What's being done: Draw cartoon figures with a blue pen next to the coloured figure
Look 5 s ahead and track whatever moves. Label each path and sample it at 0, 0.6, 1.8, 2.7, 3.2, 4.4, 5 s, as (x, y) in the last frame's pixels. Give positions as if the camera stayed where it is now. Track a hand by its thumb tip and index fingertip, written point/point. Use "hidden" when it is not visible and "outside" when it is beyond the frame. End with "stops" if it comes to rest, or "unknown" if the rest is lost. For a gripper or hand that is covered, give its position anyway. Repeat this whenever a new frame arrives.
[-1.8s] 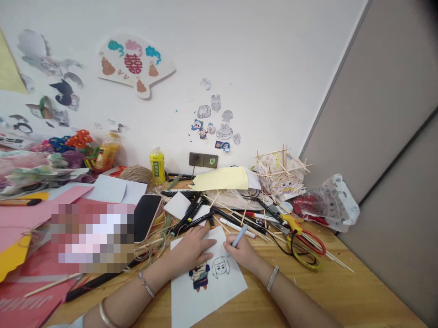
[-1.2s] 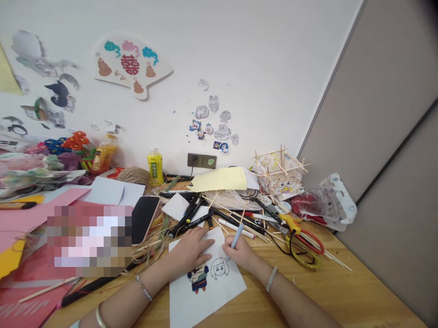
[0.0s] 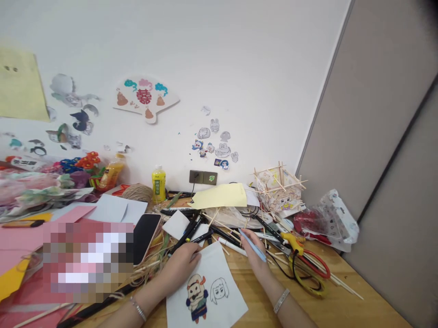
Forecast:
white paper with cartoon drawings: (205, 293) (208, 281) (222, 261) (215, 257) (215, 259) (216, 269) (216, 269)
light blue pen: (253, 245) (243, 261) (253, 251) (251, 252) (250, 251) (245, 258) (245, 259)
left hand: (199, 253)/(201, 258) (199, 244)/(199, 250) (200, 237)/(202, 244) unknown
right hand: (242, 236)/(241, 230) (229, 254)/(226, 245) (243, 238)/(242, 231) (240, 243)/(238, 234) (240, 241)/(238, 235) (229, 262)/(237, 270) (229, 263)/(236, 270)

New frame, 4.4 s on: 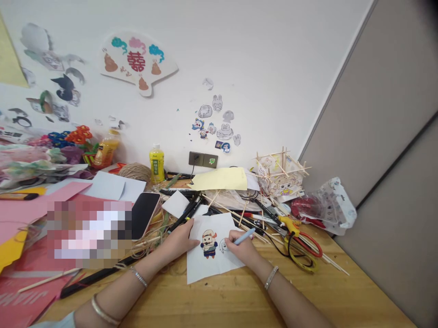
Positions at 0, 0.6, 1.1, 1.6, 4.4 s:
white paper with cartoon drawings: (214, 246) (214, 245) (214, 246) (214, 246) (211, 236)
light blue pen: (243, 237) (242, 238) (244, 236) (242, 236) (254, 234)
left hand: (196, 241)/(198, 224) (197, 242)/(199, 225) (196, 241)/(198, 228) (197, 241)/(199, 228) (198, 225)/(199, 222)
right hand: (227, 240)/(234, 247) (226, 241)/(234, 247) (228, 241)/(235, 246) (229, 241)/(236, 245) (237, 220)/(235, 222)

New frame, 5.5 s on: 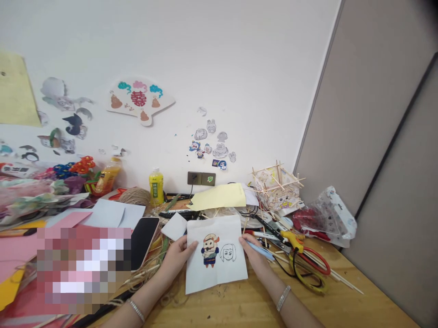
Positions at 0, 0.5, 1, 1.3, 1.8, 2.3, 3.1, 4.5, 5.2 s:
white paper with cartoon drawings: (216, 252) (213, 258) (213, 261) (215, 259) (215, 261) (216, 261) (216, 261) (215, 264) (215, 264)
light blue pen: (258, 250) (255, 254) (251, 253) (251, 251) (251, 252) (251, 253) (260, 252) (248, 259) (247, 261)
left hand: (200, 242)/(199, 241) (203, 245)/(206, 239) (207, 251)/(205, 249) (207, 255)/(208, 252) (206, 264)/(209, 254) (202, 265)/(206, 253) (206, 262)/(209, 252) (203, 275)/(214, 255) (204, 274)/(213, 258)
right hand: (240, 237)/(238, 243) (235, 243)/(234, 250) (235, 243)/(234, 251) (235, 241)/(235, 249) (235, 243)/(236, 252) (237, 243)/(238, 251) (235, 242)/(233, 248) (230, 258)/(236, 265) (229, 260)/(236, 266)

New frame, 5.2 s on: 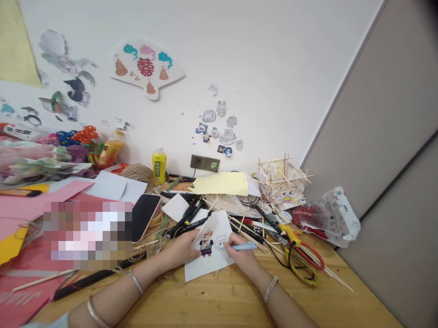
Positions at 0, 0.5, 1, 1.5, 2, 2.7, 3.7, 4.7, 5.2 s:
light blue pen: (242, 247) (243, 247) (242, 247) (243, 246) (246, 244) (243, 234) (240, 237) (238, 241) (238, 241)
right hand: (225, 244)/(231, 251) (225, 244)/(231, 251) (225, 244)/(230, 251) (225, 244)/(230, 251) (233, 232)/(232, 230) (225, 236)/(230, 246) (225, 240)/(229, 250) stops

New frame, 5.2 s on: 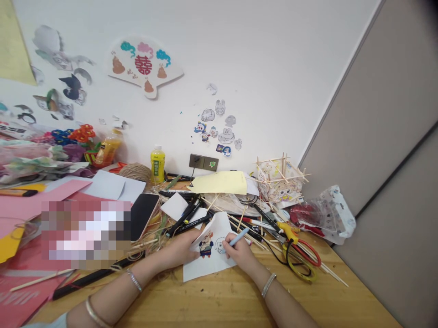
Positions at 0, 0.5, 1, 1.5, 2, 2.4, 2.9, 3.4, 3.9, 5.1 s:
light blue pen: (237, 239) (237, 238) (242, 237) (243, 237) (239, 239) (238, 240) (238, 239) (238, 239) (238, 238) (247, 236)
right hand: (222, 242)/(227, 252) (222, 241)/(228, 251) (224, 238)/(224, 243) (224, 239)/(230, 247) (225, 241)/(231, 251) (224, 242)/(230, 251) (224, 243)/(230, 252) (223, 243)/(230, 253) (223, 243)/(228, 252) (228, 236)/(233, 243)

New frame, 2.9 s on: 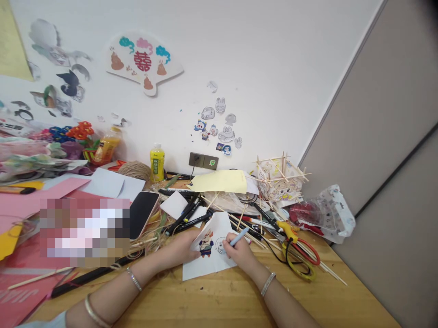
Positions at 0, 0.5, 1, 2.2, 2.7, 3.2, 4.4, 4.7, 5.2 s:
light blue pen: (237, 238) (238, 238) (238, 237) (247, 234) (242, 234) (242, 236) (237, 240) stops
right hand: (224, 241)/(230, 250) (222, 242)/(229, 251) (223, 242)/(228, 251) (227, 234)/(233, 242) (228, 238)/(234, 246) (226, 238)/(233, 247) (220, 244)/(227, 251) stops

